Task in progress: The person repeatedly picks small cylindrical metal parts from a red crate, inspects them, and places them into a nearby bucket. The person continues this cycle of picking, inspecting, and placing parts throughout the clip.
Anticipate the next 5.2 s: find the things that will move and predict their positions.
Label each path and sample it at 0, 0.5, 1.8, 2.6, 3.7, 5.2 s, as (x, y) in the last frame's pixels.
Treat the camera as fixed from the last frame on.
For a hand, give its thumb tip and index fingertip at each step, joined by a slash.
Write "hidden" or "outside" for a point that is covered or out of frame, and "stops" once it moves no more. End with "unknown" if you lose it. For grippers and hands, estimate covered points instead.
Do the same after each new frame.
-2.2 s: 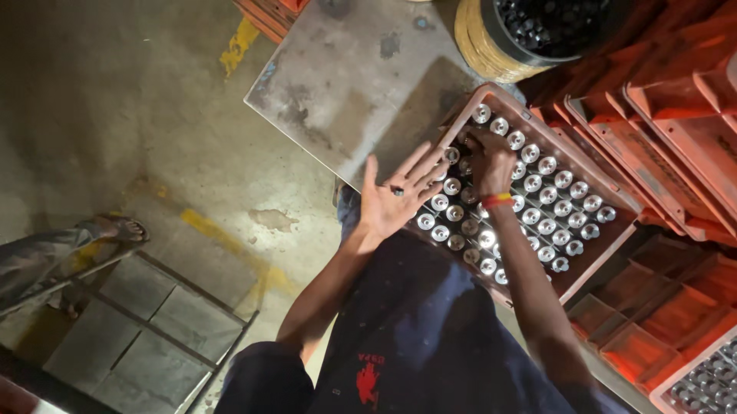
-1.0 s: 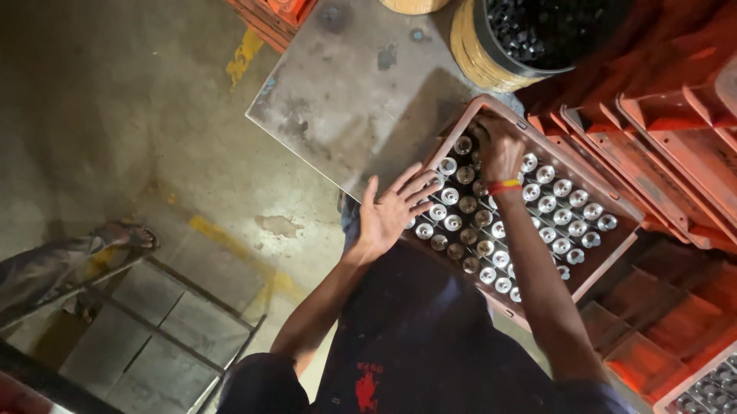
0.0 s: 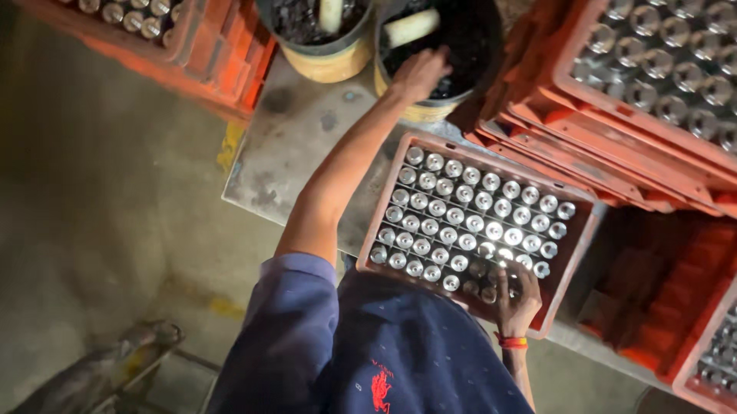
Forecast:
handful of small black plugs: hidden (435, 94) (369, 280) (386, 273) (397, 270) (442, 286)
left hand: (455, 61)/(448, 53) (430, 43)/(438, 67) (364, 264)/(380, 265) (384, 254)/(390, 258) (403, 252)/(407, 260) (456, 279)/(455, 271)
right hand: (502, 270)/(508, 263) (503, 268)/(507, 256) (390, 264)/(401, 259) (417, 272)/(418, 266) (433, 269)/(431, 265) (456, 288)/(452, 280)

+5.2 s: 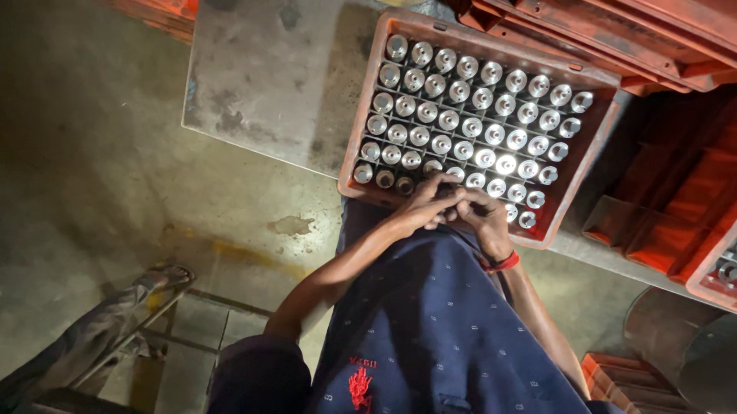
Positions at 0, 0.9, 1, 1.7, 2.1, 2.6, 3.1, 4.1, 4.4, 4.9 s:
handful of small black plugs: (443, 205) (462, 204) (440, 197) (463, 214) (434, 200) (439, 209) (394, 184) (373, 181) (393, 187) (376, 177)
left hand: (458, 195)/(457, 187) (472, 192)/(479, 188) (447, 174)/(457, 182) (480, 204)/(486, 198) (438, 183)/(443, 187) (451, 185)/(457, 177) (399, 175)/(401, 153) (372, 156)/(384, 153) (404, 176)/(406, 154) (382, 155)/(384, 157)
right hand: (458, 204)/(453, 196) (491, 201)/(490, 197) (498, 211)/(505, 202) (480, 213)/(480, 202) (501, 222)/(503, 214) (457, 202)/(452, 192) (399, 192)/(395, 187) (396, 174)/(392, 150) (405, 185)/(401, 165) (418, 162)/(412, 153)

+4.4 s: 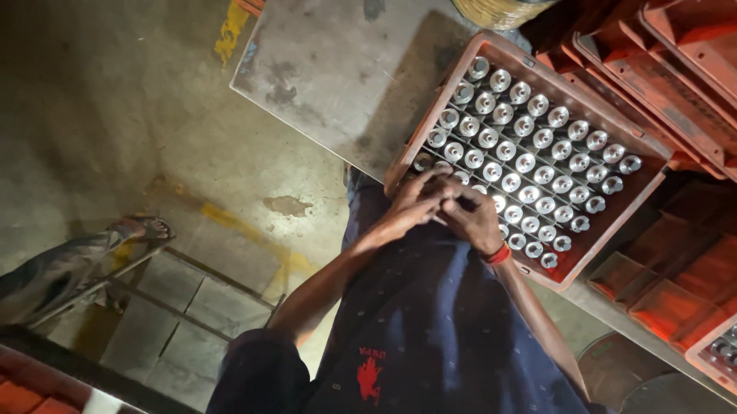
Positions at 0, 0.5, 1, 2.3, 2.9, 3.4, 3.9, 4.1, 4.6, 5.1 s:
handful of small black plugs: (430, 202) (415, 190) (434, 206) (436, 210) hidden hidden hidden hidden hidden hidden
left hand: (444, 195)/(450, 174) (428, 170)/(428, 172) (443, 190)/(449, 184) (453, 196)/(459, 198) (462, 195)/(463, 193) (483, 121)/(479, 114) outside outside outside outside
right hand: (442, 204)/(441, 183) (458, 185)/(454, 174) (480, 201)/(489, 190) (470, 220)/(482, 195) (510, 221)/(518, 210) (491, 223)/(497, 207) (560, 230)/(573, 223) (551, 231)/(559, 225) (542, 216)/(553, 207) (537, 218)/(547, 208)

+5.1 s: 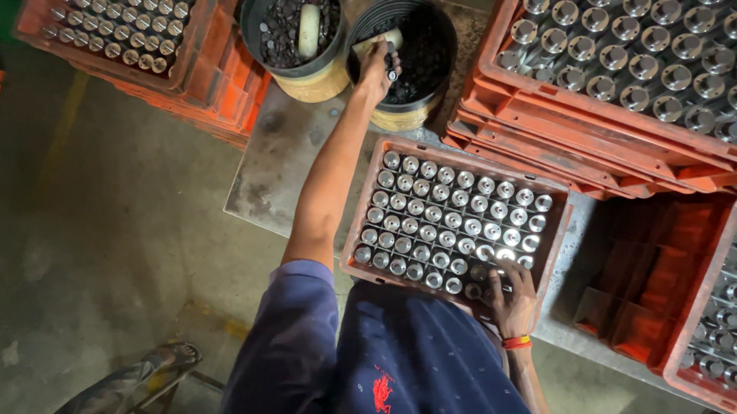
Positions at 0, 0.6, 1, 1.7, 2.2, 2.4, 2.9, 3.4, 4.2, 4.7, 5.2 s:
handful of small black plugs: (390, 66) (448, 244) (414, 268) (454, 288) (430, 276) (433, 276) (402, 269) (384, 256) (397, 261) (413, 269) (409, 261)
left hand: (386, 17)/(395, 29) (463, 211)/(458, 228) (410, 253)/(425, 251) (462, 281)/(467, 273) (433, 257)/(443, 265) (439, 259)/(444, 261) (402, 250)/(413, 252) (379, 237)/(383, 226) (396, 241)/(405, 247) (412, 249)/(424, 253) (408, 243)/(419, 244)
right hand: (493, 272)/(501, 262) (475, 266)/(489, 248) (505, 288)/(510, 278) (471, 296)/(484, 276) (507, 297)/(500, 285) (505, 292)/(508, 277) (438, 250)/(440, 242) (412, 231)/(406, 222) (424, 236)/(417, 228) (443, 253)/(443, 242) (439, 249)/(446, 225)

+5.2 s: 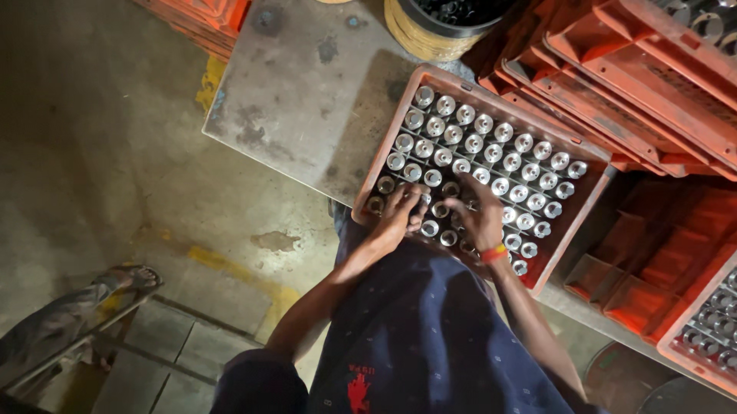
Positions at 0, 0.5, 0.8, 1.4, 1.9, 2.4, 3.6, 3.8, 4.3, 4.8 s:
handful of small black plugs: (415, 209) (421, 222) (418, 214) (422, 222) (446, 233) (432, 228) (445, 232) hidden hidden hidden
left hand: (418, 190)/(427, 192) (428, 199)/(430, 211) (425, 197)/(437, 197) (425, 204)/(432, 209) (457, 222)/(463, 211) (441, 209)/(445, 214) (434, 196)/(459, 211) (409, 194)/(425, 193) (397, 177)/(374, 153) (394, 185)/(382, 167)
right hand: (450, 200)/(461, 176) (474, 206)/(478, 198) (463, 205)/(466, 192) (492, 217)/(488, 207) (464, 226)/(458, 215) (499, 220)/(496, 211) (452, 236)/(454, 221) (456, 193)/(456, 184) (425, 170)/(424, 155) outside

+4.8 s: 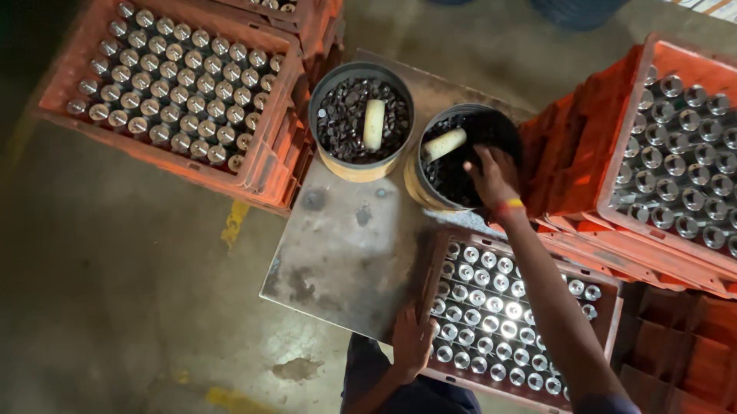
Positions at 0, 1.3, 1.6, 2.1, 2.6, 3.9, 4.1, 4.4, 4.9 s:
handful of small black plugs: hidden (474, 222) (458, 342) (443, 331) (444, 333) (469, 352) (453, 341) (442, 335) (461, 338)
left hand: (430, 321)/(415, 303) (390, 326)/(383, 318) (449, 311)/(469, 311) (437, 316)/(450, 317) (447, 313)/(458, 306) (476, 340)/(480, 325) (460, 324)/(465, 320) (444, 315)/(449, 314) (469, 329)/(473, 319)
right hand: (463, 165)/(472, 147) (483, 192)/(474, 206) (451, 337)/(453, 333) (483, 291)/(482, 281) (474, 313)/(474, 298) (478, 345)/(468, 337) (499, 325)/(499, 314) (511, 306)/(508, 294) (487, 332)/(491, 316)

